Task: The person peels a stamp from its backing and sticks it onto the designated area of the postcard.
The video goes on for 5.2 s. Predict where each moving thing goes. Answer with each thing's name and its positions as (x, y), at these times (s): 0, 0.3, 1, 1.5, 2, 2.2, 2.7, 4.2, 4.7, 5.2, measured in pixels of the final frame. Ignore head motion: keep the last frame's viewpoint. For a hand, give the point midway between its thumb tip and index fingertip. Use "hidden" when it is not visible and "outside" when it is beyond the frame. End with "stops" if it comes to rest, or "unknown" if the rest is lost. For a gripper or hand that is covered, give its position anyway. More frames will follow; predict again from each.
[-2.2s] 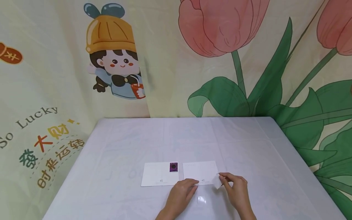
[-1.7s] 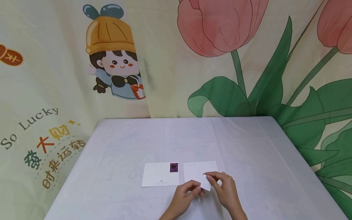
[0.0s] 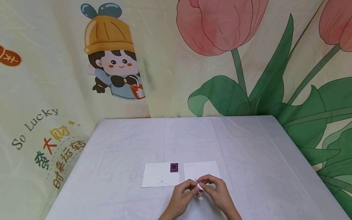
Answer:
white stamp backing paper: (200, 186) (200, 186) (199, 185) (202, 182) (206, 179) (207, 179) (213, 180) (216, 196) stops
right hand: (189, 180) (190, 179) (189, 180) (194, 174) (199, 171) (200, 171) (205, 172) (207, 187) (203, 179) (196, 177)

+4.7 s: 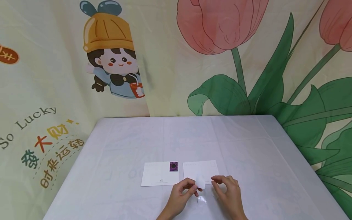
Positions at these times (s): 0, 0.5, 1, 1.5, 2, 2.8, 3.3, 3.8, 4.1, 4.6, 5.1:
purple and orange stamp: (200, 183) (200, 183) (200, 182) (197, 181) (195, 184) (205, 171) (212, 164) (213, 166) stops
left hand: (188, 184) (188, 184) (188, 184) (182, 179) (182, 176) (190, 165) (198, 158) stops
right hand: (202, 178) (196, 176) (195, 178) (192, 180) (190, 185) (199, 173) (207, 166) (208, 168) stops

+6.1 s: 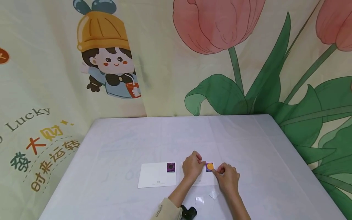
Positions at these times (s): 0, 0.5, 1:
left hand: (193, 159) (183, 162) (167, 171)
right hand: (206, 169) (201, 165) (193, 168)

